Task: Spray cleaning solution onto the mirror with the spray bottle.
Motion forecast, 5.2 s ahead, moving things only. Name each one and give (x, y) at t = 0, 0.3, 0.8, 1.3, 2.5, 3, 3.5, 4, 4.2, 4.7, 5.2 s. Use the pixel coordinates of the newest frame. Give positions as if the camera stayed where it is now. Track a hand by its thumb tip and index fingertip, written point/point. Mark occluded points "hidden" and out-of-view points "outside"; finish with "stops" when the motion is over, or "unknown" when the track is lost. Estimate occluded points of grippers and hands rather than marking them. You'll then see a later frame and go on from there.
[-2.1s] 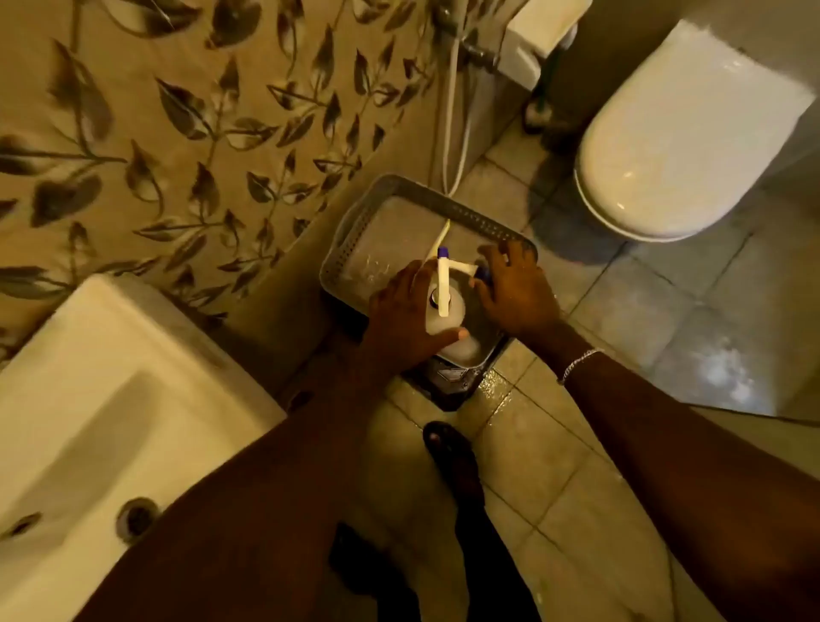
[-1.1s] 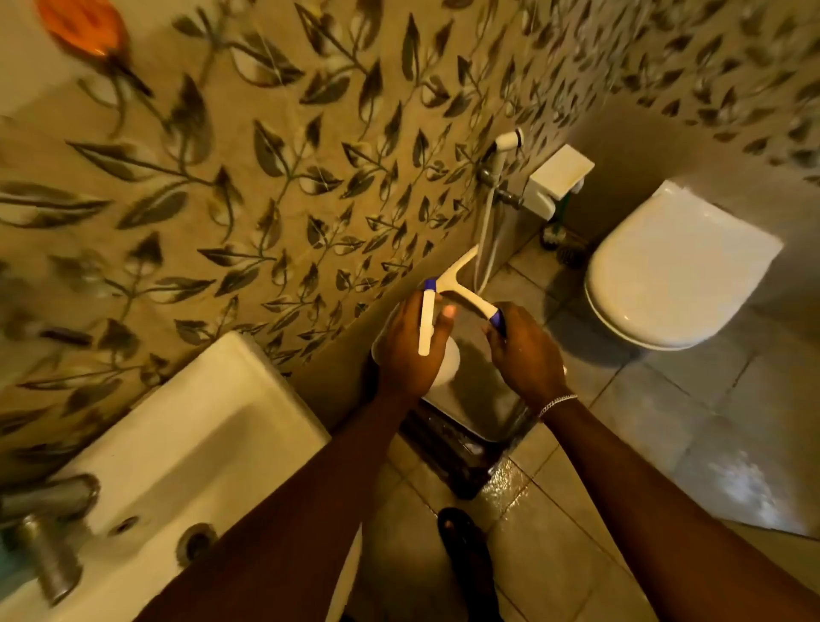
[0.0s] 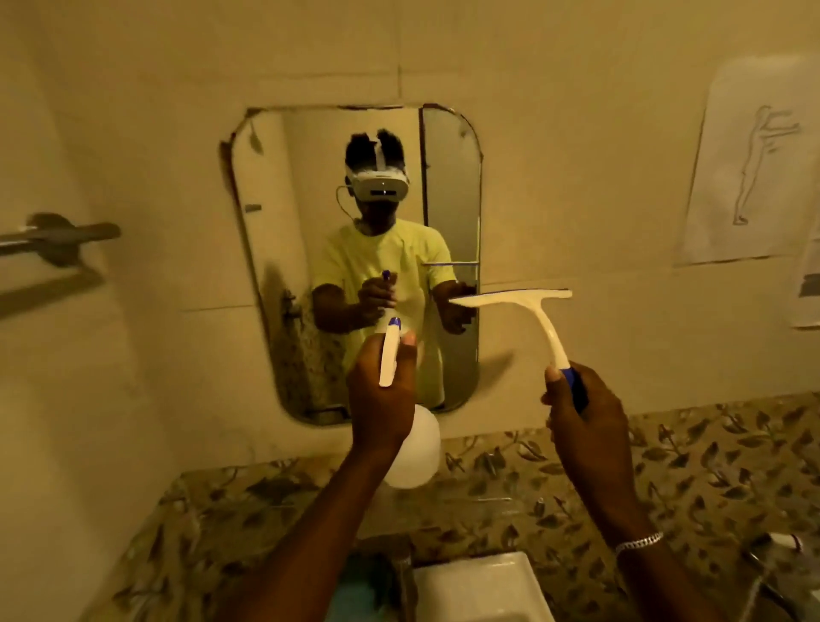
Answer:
white spray bottle with blue nozzle: (406, 426) (298, 366) (386, 371) (329, 440) (339, 524) (356, 494) (305, 357) (316, 352) (311, 362) (271, 366) (258, 363)
white squeegee with blue handle: (555, 344) (488, 304) (548, 296) (501, 345) (494, 375) (475, 335) (422, 145) (442, 331) (448, 449) (424, 204) (337, 215)
left hand: (410, 335)/(409, 337) (284, 254)/(289, 265) (408, 267)/(404, 278) (327, 341)/(325, 357) (347, 426)/(348, 443) (372, 400)/(375, 414) (311, 265)/(311, 261) (323, 264)/(326, 263) (316, 273)/(320, 272) (268, 268)/(276, 271) (255, 271)/(263, 272)
right hand: (553, 370)/(545, 380) (489, 330)/(478, 345) (542, 322)/(526, 335) (497, 373)/(489, 372) (494, 406)/(472, 410) (474, 371)/(455, 374) (428, 173)/(413, 185) (442, 362)/(430, 379) (449, 473)/(439, 488) (427, 239)/(402, 248) (340, 248)/(335, 253)

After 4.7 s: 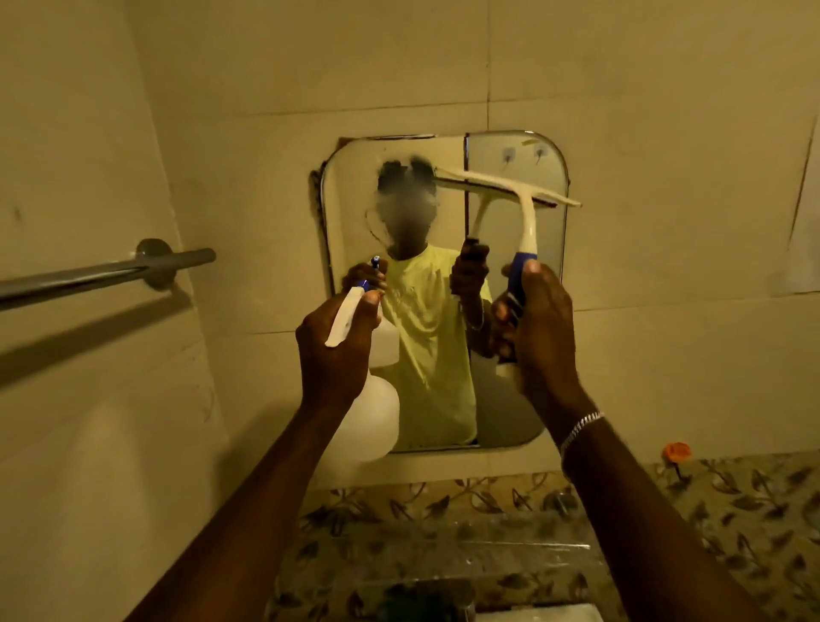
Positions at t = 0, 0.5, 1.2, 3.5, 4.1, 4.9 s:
white spray bottle with blue nozzle: (363, 395) (348, 391) (343, 401) hidden (460, 486) (384, 518)
white squeegee with blue handle: (528, 231) (427, 241) (492, 394) hidden (601, 457) (546, 394)
left hand: (366, 294)/(365, 297) (350, 297)/(353, 298) (345, 306)/(346, 311) unknown
right hand: (530, 267)/(500, 276) (431, 275)/(420, 279) (492, 435)/(466, 454) unknown

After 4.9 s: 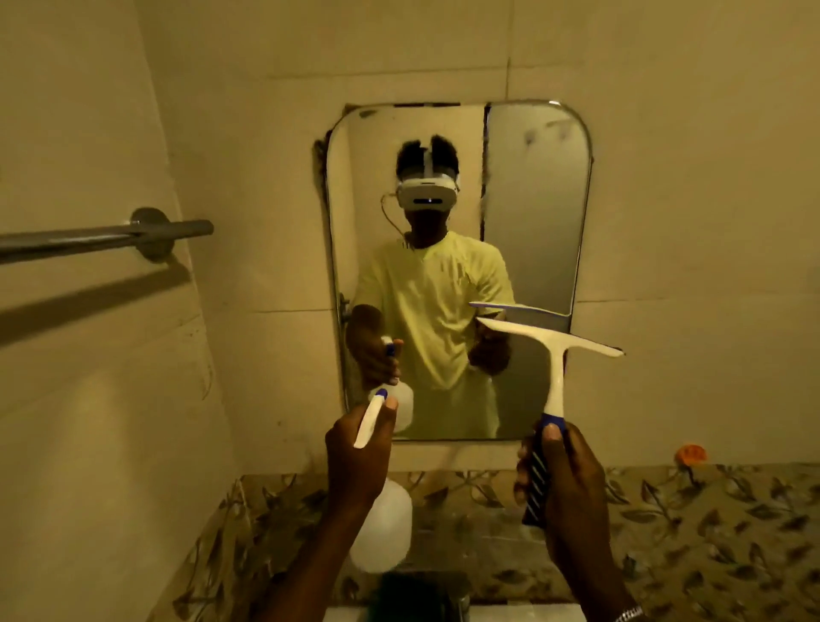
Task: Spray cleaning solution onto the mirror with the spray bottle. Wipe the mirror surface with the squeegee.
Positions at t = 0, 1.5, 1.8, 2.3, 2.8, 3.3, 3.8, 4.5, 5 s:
white spray bottle with blue nozzle: (379, 504) (394, 413) (395, 427) (368, 425) (343, 419) (356, 420) (335, 421) (279, 412) (283, 431)
white squeegee with blue handle: (556, 386) (541, 360) (536, 499) (543, 246) (458, 170) (478, 452) (514, 296) (372, 255) (408, 507)
left hand: (389, 402)/(392, 411) (399, 328)/(404, 324) (403, 337)/(409, 339) (376, 328)/(377, 330) (349, 329)/(352, 330) (363, 327)/(366, 328) (342, 315)/(346, 321) (276, 309)/(288, 315) (284, 328)/(293, 334)
right hand: (546, 424)/(525, 434) (537, 395)/(525, 411) (545, 531)/(525, 546) (543, 283)/(516, 290) (453, 202)/(435, 214) (481, 483)/(461, 491) (514, 327)/(482, 345) (364, 284)/(345, 293) (399, 518)/(395, 510)

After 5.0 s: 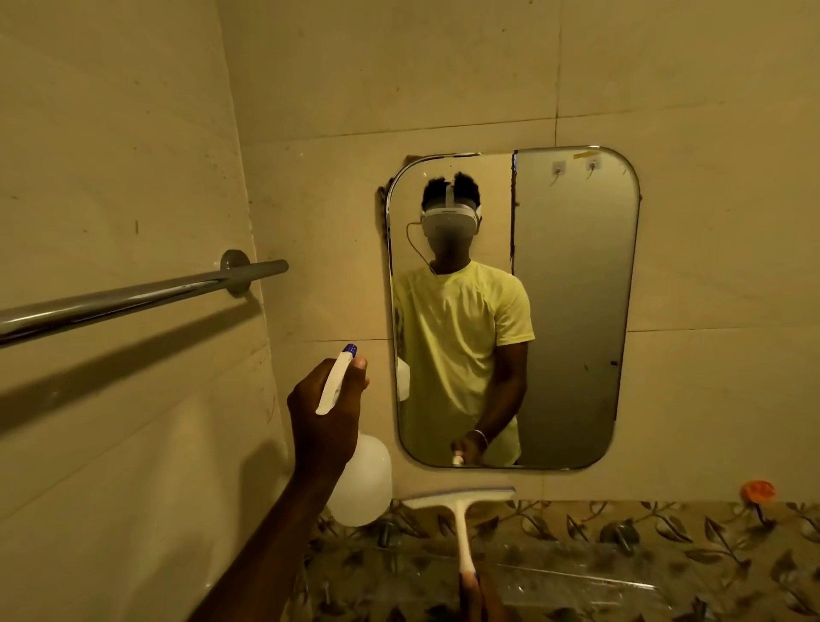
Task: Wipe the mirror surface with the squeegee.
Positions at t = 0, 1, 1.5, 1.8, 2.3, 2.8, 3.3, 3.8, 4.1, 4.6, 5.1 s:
white spray bottle with blue nozzle: (355, 458) (400, 436) (413, 442) (413, 440) (424, 428) (427, 440) (384, 445) (380, 450) (392, 451) (378, 462) (417, 462)
white squeegee with blue handle: (463, 540) (535, 337) (558, 500) (476, 277) (578, 239) (599, 535) (507, 227) (507, 491) (490, 427) (568, 515) (589, 440)
left hand: (355, 360)/(362, 366) (401, 348)/(402, 355) (420, 350)/(416, 354) (418, 346)/(416, 346) (426, 339)/(427, 343) (433, 354)/(430, 353) (385, 357)/(386, 365) (378, 363)/(379, 368) (389, 360)/(390, 368) (374, 373)/(378, 378) (418, 370)/(415, 371)
right hand: (454, 551)/(448, 542) (544, 370)/(524, 374) (572, 524)/(550, 548) (498, 297)/(493, 309) (599, 262)/(590, 287) (601, 532)/(608, 594) (499, 254)/(472, 264) (514, 517)/(495, 536) (495, 461)/(480, 480) (590, 549)/(585, 561) (605, 476)/(587, 502)

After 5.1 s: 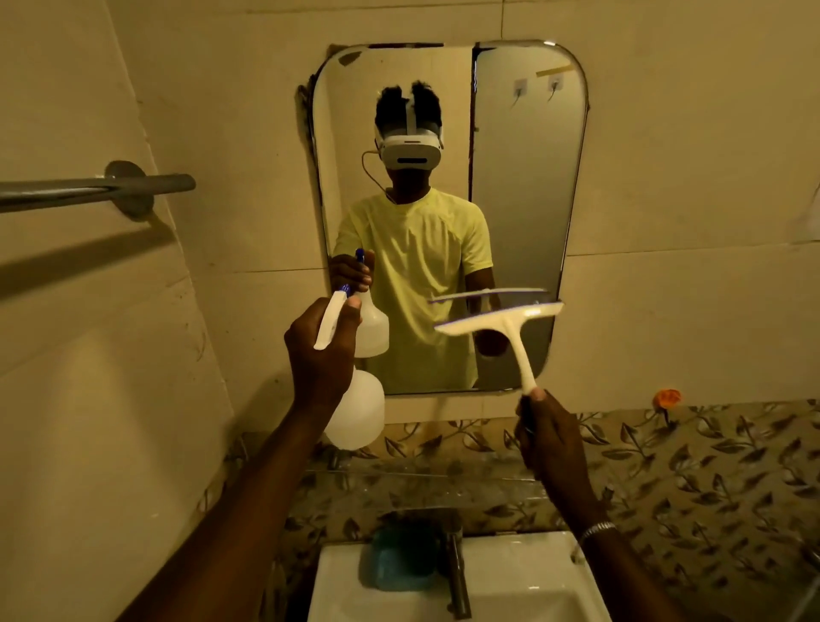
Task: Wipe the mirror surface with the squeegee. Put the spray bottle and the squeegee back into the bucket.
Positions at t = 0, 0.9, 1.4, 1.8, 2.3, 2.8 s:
white spray bottle with blue nozzle: (351, 390) (515, 396) (724, 484) (811, 606) outside outside
white squeegee with blue handle: (523, 362) (665, 302) outside outside outside outside
left hand: (349, 298)/(349, 300) (536, 308)/(530, 316) (769, 419)/(744, 427) outside/(813, 549) outside outside
right hand: (534, 393)/(517, 417) (663, 337)/(639, 359) outside outside outside outside

